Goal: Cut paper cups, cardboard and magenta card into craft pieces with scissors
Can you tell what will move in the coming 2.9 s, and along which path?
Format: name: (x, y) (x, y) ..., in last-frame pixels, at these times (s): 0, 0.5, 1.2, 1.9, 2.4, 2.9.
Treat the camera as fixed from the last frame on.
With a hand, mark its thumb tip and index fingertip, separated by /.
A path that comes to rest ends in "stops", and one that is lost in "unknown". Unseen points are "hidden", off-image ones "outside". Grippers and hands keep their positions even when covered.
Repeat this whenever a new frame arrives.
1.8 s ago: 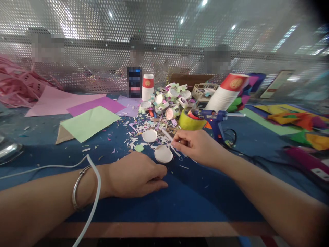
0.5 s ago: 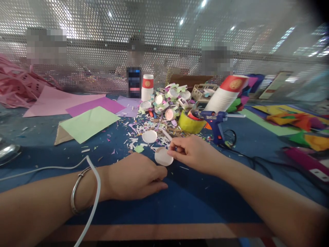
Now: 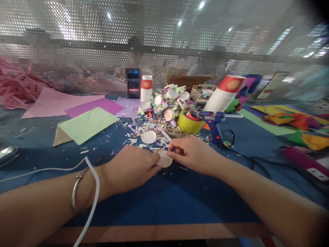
light green paper sheet: (88, 125) (88, 125) (88, 125) (88, 125) (78, 122) (75, 119)
left hand: (160, 166)/(153, 165) (158, 163)/(152, 163) (151, 146)/(148, 150) (137, 126)/(137, 126) (115, 121)/(113, 113) (106, 120)/(104, 114)
right hand: (168, 154)/(174, 157) (169, 152)/(173, 156) (169, 150)/(172, 153) (173, 143)/(179, 148) (173, 143)/(182, 149) (172, 143)/(182, 149)

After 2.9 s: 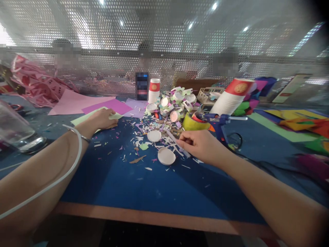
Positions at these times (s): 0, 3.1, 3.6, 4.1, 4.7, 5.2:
brown cardboard sheet: hidden hidden (106, 122) (108, 109) (110, 141) (121, 175)
light green paper sheet: (91, 117) hidden (110, 112) hidden hidden (98, 116)
right hand: (176, 142)/(185, 148) (176, 143)/(182, 148) (175, 143)/(182, 148) (176, 143)/(181, 149) (170, 140)/(176, 148) (158, 152)/(163, 153)

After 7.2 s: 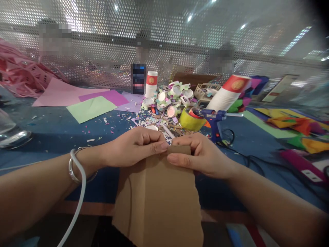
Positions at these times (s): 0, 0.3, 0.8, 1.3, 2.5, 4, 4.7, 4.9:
brown cardboard sheet: (158, 196) (158, 198) (162, 200) (160, 197) (153, 187) (149, 173) (146, 177) (145, 176)
left hand: (170, 147)/(156, 155) (168, 168)/(150, 165) (170, 161)/(159, 167) (172, 159)/(156, 164) (167, 156)/(152, 157) (162, 142)/(148, 147) (160, 141)/(150, 148) (159, 142)/(149, 148)
right hand: (168, 162)/(183, 162) (168, 172)/(180, 168) (171, 163)/(196, 168) (168, 165)/(190, 168) (165, 172)/(175, 169) (163, 168)/(170, 173) (166, 173)/(182, 181) (166, 172)/(174, 180)

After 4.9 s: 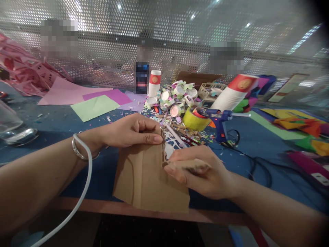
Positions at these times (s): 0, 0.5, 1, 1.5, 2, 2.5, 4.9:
brown cardboard sheet: (149, 176) (154, 137) (161, 127) (160, 129) (158, 128) (158, 126) (104, 112)
left hand: (163, 141)/(153, 148) (150, 108)/(143, 91) (159, 119)/(157, 120) (160, 120)/(158, 119) (158, 118)/(157, 118) (157, 116)/(156, 117) (126, 99)/(123, 88)
right hand: (171, 172)/(179, 180) (172, 141)/(182, 158) (177, 135)/(184, 150) (177, 137)/(193, 154) (174, 144)/(187, 157) (169, 149)/(183, 162) (184, 133)/(175, 124)

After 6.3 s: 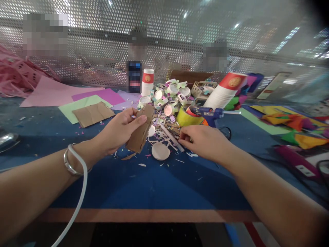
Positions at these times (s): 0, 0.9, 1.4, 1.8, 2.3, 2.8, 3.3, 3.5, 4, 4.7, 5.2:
brown cardboard strip: (140, 128) (150, 133) (153, 131) (147, 127) (155, 136) (155, 138) (155, 137) (155, 139) (136, 123) (151, 143) (148, 152)
small metal scissors: (176, 132) (171, 130) (167, 129) (167, 128) (170, 128) (171, 129) (171, 128) (171, 128) (171, 127) (173, 130) hidden
left hand: (150, 117)/(143, 119) (158, 128)/(160, 123) (161, 129)/(163, 123) (154, 123)/(153, 121) (165, 133)/(163, 134) (165, 132)/(165, 138) (166, 133)/(163, 141) (167, 134)/(164, 145) (145, 114)/(145, 120) (157, 144)/(154, 151) (161, 149)/(154, 155)
right hand: (182, 140)/(186, 142) (173, 134)/(176, 139) (165, 127)/(166, 135) (171, 123)/(172, 135) (167, 131)/(165, 137) (165, 135)/(167, 141) (166, 132)/(167, 143) (165, 135)/(168, 145) (176, 121)/(179, 132) (178, 136)/(183, 136) (161, 150)/(160, 146)

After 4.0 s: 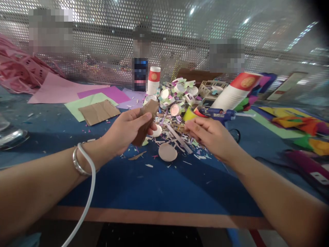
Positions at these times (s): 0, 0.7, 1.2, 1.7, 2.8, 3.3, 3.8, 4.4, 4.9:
brown cardboard strip: (145, 123) (160, 144) (157, 154) (155, 147) (163, 166) (162, 162) (159, 151) (157, 134) (157, 141)
small brown cardboard piece: hidden hidden hidden hidden hidden hidden (189, 150) (172, 151) (171, 143)
left hand: (155, 114)/(154, 120) (166, 145)/(162, 153) (171, 151)/(163, 157) (172, 139)/(167, 149) (180, 155)/(168, 164) (179, 173)/(170, 173) (180, 158)/(168, 159) (166, 139)/(165, 137) (170, 152)/(166, 146)
right hand: (186, 122)/(188, 134) (186, 137)/(191, 137) (171, 152)/(168, 147) (176, 149)/(173, 151) (182, 160)/(197, 175) (179, 168)/(197, 183) (177, 158)/(189, 168) (170, 153)/(173, 156) (173, 145)/(175, 149)

